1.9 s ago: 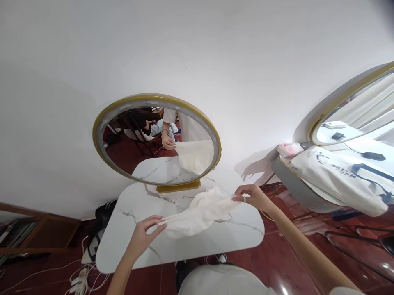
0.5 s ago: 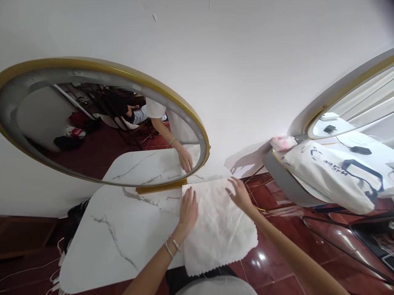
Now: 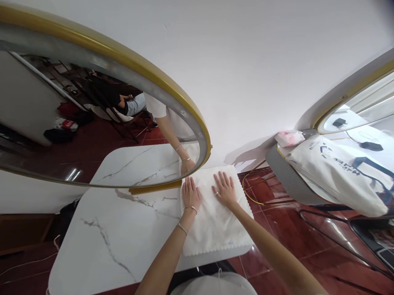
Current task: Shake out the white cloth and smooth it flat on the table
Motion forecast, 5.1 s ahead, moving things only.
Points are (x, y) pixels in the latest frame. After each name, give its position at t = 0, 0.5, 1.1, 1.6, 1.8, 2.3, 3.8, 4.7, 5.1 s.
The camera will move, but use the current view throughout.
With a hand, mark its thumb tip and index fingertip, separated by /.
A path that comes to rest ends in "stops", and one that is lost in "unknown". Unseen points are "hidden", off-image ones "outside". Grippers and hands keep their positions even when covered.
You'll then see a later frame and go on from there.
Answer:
white cloth: (214, 213) (209, 195) (211, 205) (214, 196) (213, 221) (215, 191) (189, 221) (172, 235) (147, 236)
left hand: (197, 188)/(193, 177) (204, 175)/(203, 169) (205, 197)/(204, 185) (209, 208)/(206, 192) (208, 241)/(204, 222) (213, 203)/(208, 187) (180, 209)/(175, 196) (165, 209)/(161, 196) (145, 208)/(139, 195)
right hand: (214, 186)/(215, 175) (209, 171)/(210, 161) (219, 201)/(219, 187) (222, 195)/(222, 184) (224, 226)/(224, 212) (223, 195)/(223, 182) (200, 212)/(203, 198) (180, 213)/(185, 197) (151, 211)/(150, 196)

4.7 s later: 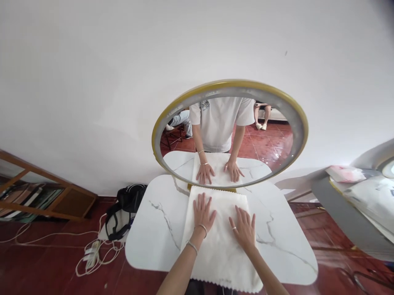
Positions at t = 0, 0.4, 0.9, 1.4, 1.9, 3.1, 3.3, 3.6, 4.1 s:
white cloth: (222, 238) (199, 231) (174, 215) (164, 217) (171, 227) (174, 218) (194, 218) (237, 225) (247, 234)
left hand: (213, 211)/(211, 198) (195, 205)/(192, 192) (171, 194)/(168, 183) (155, 198)/(153, 190) (157, 244)/(157, 231) unknown
right hand: (229, 218)/(235, 204) (202, 209)/(205, 195) (175, 192)/(180, 181) (160, 196)/(160, 192) (167, 245)/(165, 224) (172, 235)/(171, 222) (190, 233)/(189, 220) (231, 233)/(231, 219) (239, 239)/(241, 224)

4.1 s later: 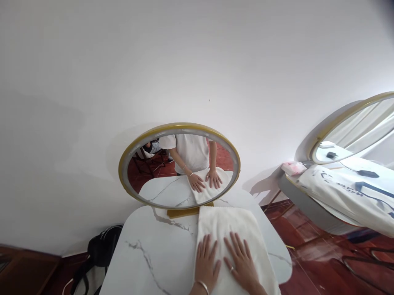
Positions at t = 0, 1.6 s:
white cloth: (231, 248) (210, 166)
left hand: (217, 261)/(218, 243) (208, 127)/(212, 127)
right hand: (225, 257)/(224, 239) (219, 152)/(230, 141)

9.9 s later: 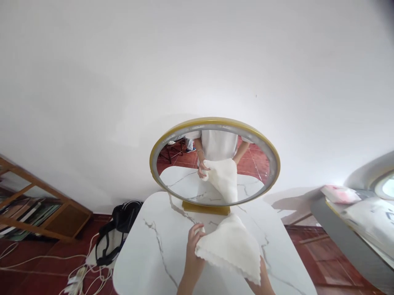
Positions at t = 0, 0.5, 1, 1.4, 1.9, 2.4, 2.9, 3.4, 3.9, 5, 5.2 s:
white cloth: (231, 247) (227, 249) (218, 256) (230, 269) (253, 276) (275, 232) (316, 281) (268, 272) (262, 269) (251, 238) (253, 239)
left hand: (209, 243)/(208, 240) (206, 247)/(211, 240) (193, 240)/(197, 240) (209, 245)/(206, 245) (215, 234)/(207, 239) (230, 214)/(226, 217) (241, 241)/(234, 236) (235, 235)/(234, 227) (226, 224)/(229, 223) unknown
right hand: (240, 259)/(236, 248) (259, 246)/(258, 237) (262, 271)/(239, 244) (276, 275)/(257, 251) (287, 244)/(283, 244) (335, 222)/(334, 223) outside (281, 237)/(280, 224) (269, 233)/(267, 221) (244, 205)/(244, 195) (248, 208)/(247, 198)

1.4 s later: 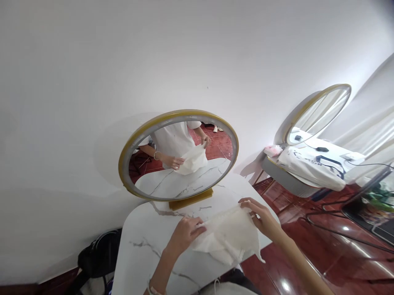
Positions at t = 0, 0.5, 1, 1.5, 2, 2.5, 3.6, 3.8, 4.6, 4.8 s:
white cloth: (228, 235) (244, 231) (248, 190) (277, 207) (252, 223) (247, 225) (234, 207) (236, 207) (235, 195) (242, 207)
left hand: (206, 227)/(204, 229) (208, 217)/(203, 225) (216, 192)/(213, 196) (229, 208)/(223, 207) (222, 210)/(221, 205) (213, 206)/(216, 204) unknown
right hand: (257, 219)/(241, 211) (257, 196)/(254, 198) (276, 168)/(276, 169) (307, 178)/(305, 177) (252, 195)/(249, 186) (244, 197)/(241, 189) (222, 184)/(220, 176) (225, 185)/(222, 178) (234, 185)/(231, 179) (246, 204)/(242, 194)

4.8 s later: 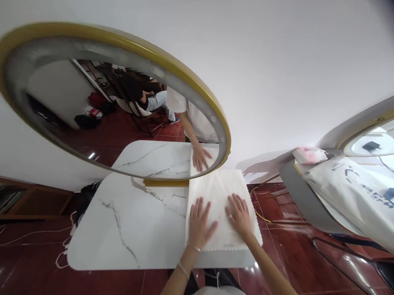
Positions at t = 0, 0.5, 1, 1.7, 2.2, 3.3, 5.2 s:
white cloth: (220, 210) (221, 208) (221, 224) (205, 221) (168, 222) (157, 225) (135, 202)
left hand: (215, 220)/(211, 202) (216, 217)/(211, 200) (215, 234)/(210, 216) (193, 195)/(186, 182) (162, 196)/(163, 185) (164, 201)/(172, 192) (136, 176)/(134, 168)
right hand: (228, 208)/(228, 196) (227, 209)/(228, 195) (224, 230)/(225, 214) (204, 250)/(200, 227) (160, 258)/(160, 230) (170, 203)/(171, 190) unknown

